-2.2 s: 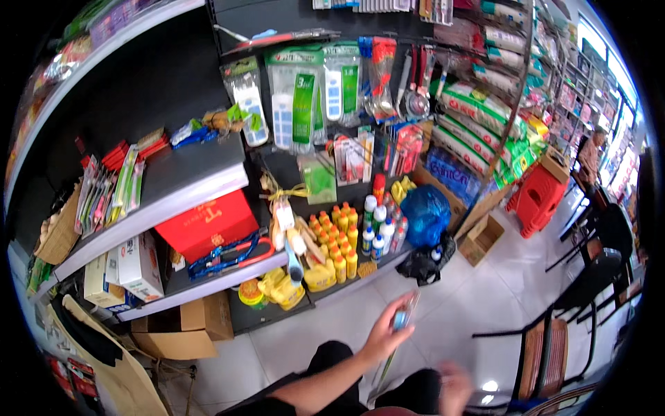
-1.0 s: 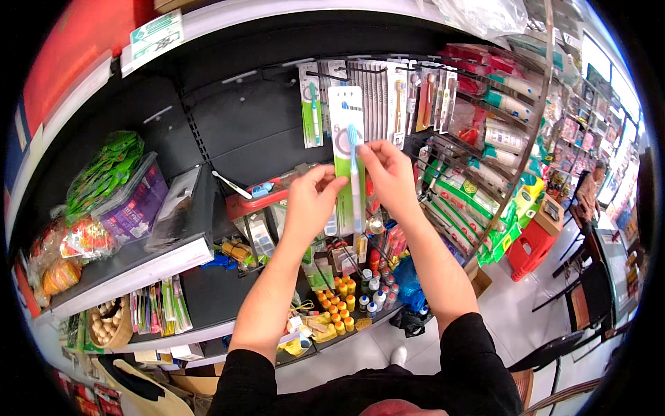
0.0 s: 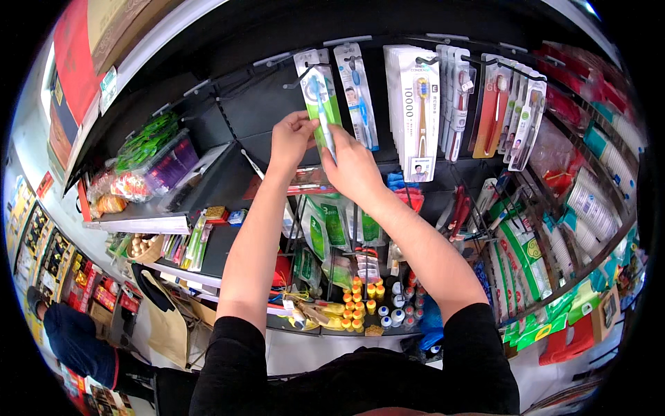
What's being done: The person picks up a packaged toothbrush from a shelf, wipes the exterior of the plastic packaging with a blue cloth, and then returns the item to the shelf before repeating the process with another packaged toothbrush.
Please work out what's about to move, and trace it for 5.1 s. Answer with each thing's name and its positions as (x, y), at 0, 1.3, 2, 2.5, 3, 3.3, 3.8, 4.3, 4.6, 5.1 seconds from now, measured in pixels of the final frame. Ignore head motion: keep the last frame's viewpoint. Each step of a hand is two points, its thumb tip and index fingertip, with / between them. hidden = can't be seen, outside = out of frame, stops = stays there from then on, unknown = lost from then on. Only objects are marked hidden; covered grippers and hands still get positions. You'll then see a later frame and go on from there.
yellow toothbrush in green and white package: (195, 238) (195, 238) (195, 238) (189, 238) (197, 230) (196, 233) (215, 272) (228, 306) (237, 323) (296, 372)
left hand: (317, 117)/(317, 114) (309, 128)/(310, 128) (190, 326)/(192, 325) (143, 265)/(141, 261) (151, 250)/(151, 247) (153, 250)/(150, 245) (158, 283)/(155, 278) (156, 304)/(156, 302) (160, 318)/(161, 315) (210, 414)/(212, 412)
right hand: (328, 146)/(335, 126) (341, 200)/(344, 198) (216, 340)/(221, 341) (155, 305)/(156, 303) (157, 297)/(159, 296) (159, 294)/(161, 294) (156, 278)/(159, 279) (159, 301)/(160, 302) (167, 325)/(168, 324) outside

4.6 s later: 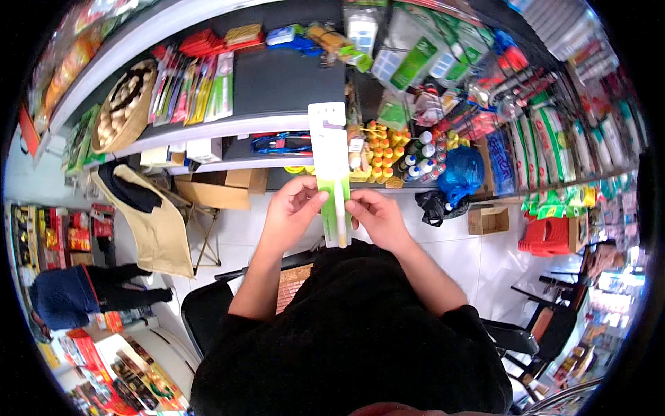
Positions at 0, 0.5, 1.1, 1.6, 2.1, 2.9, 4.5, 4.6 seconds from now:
yellow toothbrush in green and white package: (331, 175) (443, 225) (457, 248) (454, 268) (451, 289) (398, 219) (307, 281) (308, 283)
blue cloth: hidden (420, 370) (420, 370) (426, 373) (454, 365) (427, 251) (317, 326) (309, 323)
left hand: (324, 192)/(324, 182) (526, 304)/(529, 297) (523, 344)/(527, 339) (506, 360)/(508, 356) (503, 351)/(504, 348) (418, 232)/(419, 229) (261, 348)/(262, 346) (262, 348)/(263, 346)
right hand: (347, 201)/(341, 198) (510, 325)/(512, 320) (465, 374)/(462, 375) (446, 388)/(451, 392) (482, 368)/(480, 367) (443, 248)/(443, 252) (290, 354)/(289, 345) (287, 352)/(288, 342)

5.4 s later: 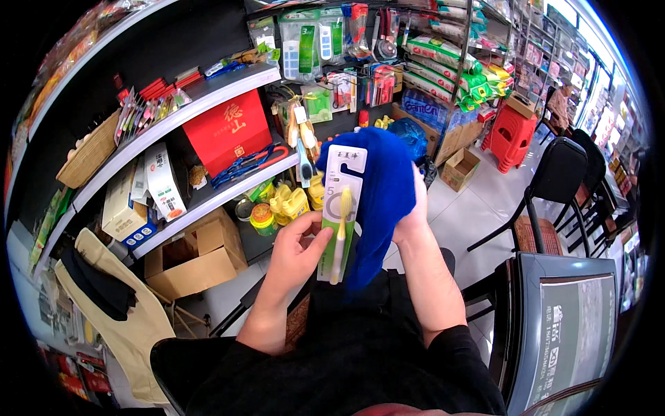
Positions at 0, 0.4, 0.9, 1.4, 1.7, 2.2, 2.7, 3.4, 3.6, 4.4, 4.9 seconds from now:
yellow toothbrush in green and white package: (340, 214) (335, 258) (334, 215) (328, 217) (333, 212) (324, 206) (320, 208) (318, 210) (321, 208) (314, 205) (315, 203)
blue cloth: (380, 187) (342, 201) (360, 197) (343, 167) (350, 184) (345, 190) (333, 192) (338, 194) (343, 194) (337, 191) (337, 190)
left hand: (332, 229)/(332, 217) (328, 234)/(328, 223) (325, 229)/(324, 220) (320, 224)/(318, 216) (326, 226)/(325, 220) (320, 223)/(321, 216) (320, 222)/(320, 214) (316, 220)/(317, 212) (316, 218)/(317, 211) (304, 213)/(306, 208) (309, 213)/(309, 206)
right hand: (387, 150)/(368, 137) (339, 174)/(336, 158) (373, 140)/(349, 145) (346, 148)/(336, 139) (355, 134)/(336, 155) (336, 148)/(328, 144) (329, 145)/(323, 146) (322, 168)/(319, 158) (332, 170)/(324, 157) (332, 174)/(321, 157) (311, 162)/(316, 157)

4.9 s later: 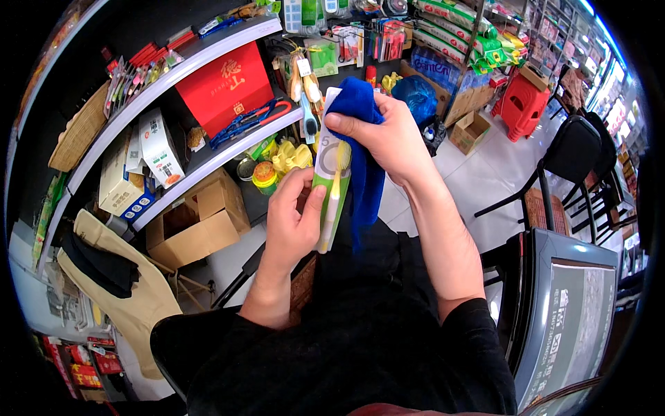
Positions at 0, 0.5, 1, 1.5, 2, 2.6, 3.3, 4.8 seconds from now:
blue cloth: (363, 156) (366, 157) (360, 152) (369, 155) (371, 160) (365, 160) (373, 168) (357, 169)
right hand: (330, 118)/(335, 112) (355, 84)/(348, 101) (341, 102)/(341, 112) (345, 111)/(346, 112) (363, 117)/(352, 115) (348, 101)/(346, 109) (366, 92)/(354, 100) (357, 106)/(356, 128)

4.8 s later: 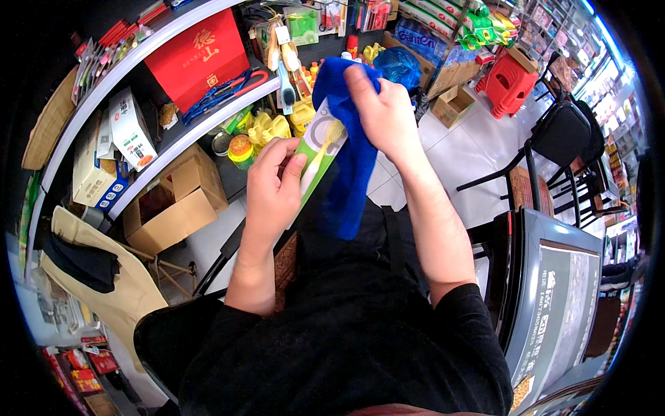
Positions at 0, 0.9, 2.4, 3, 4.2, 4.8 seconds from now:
yellow toothbrush in green and white package: (321, 146) (310, 139) (310, 158) (305, 159) (317, 148) (329, 137)
blue cloth: (351, 144) (348, 136) (334, 130) (331, 131) (330, 118) (363, 99)
left hand: (303, 152)/(300, 143) (296, 151)/(296, 142) (287, 165)/(289, 154) (289, 165)/(290, 155) (306, 150)/(308, 143) (317, 143)/(320, 134)
right hand: (353, 65)/(349, 93) (346, 84)/(331, 85) (332, 110)/(310, 89) (324, 119)/(310, 99) (335, 104)/(325, 95) (372, 82)/(361, 70)

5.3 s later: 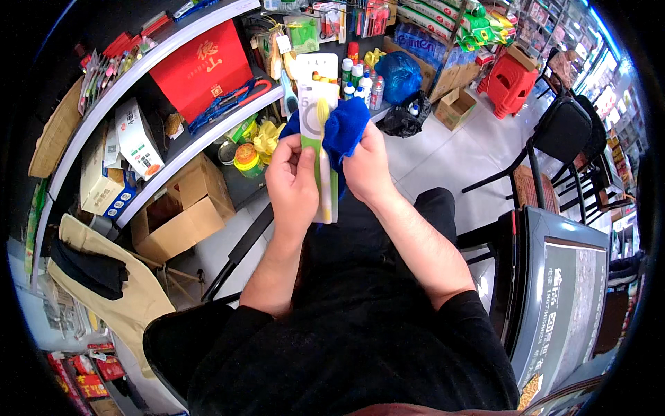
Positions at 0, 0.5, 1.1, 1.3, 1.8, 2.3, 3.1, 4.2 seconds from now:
yellow toothbrush in green and white package: (319, 138) (317, 133) (296, 111) (309, 122) (278, 102) (296, 116) (232, 110) (338, 147)
blue cloth: (344, 127) (341, 132) (320, 177) (330, 132) (316, 185) (322, 143) (314, 195) (379, 139)
left hand: (312, 143)/(315, 139) (309, 140)/(312, 135) (287, 119)/(292, 112) (300, 128)/(303, 120) (269, 109)/(275, 102) (290, 120)/(292, 113) (222, 119)/(226, 105) (337, 110)/(334, 120)
right hand: (333, 124)/(328, 114) (335, 115)/(332, 107) (316, 147)/(315, 134) (325, 114)/(323, 106) (311, 165)/(308, 150) (319, 128)/(317, 119) (318, 156)/(310, 147) (379, 84)/(370, 79)

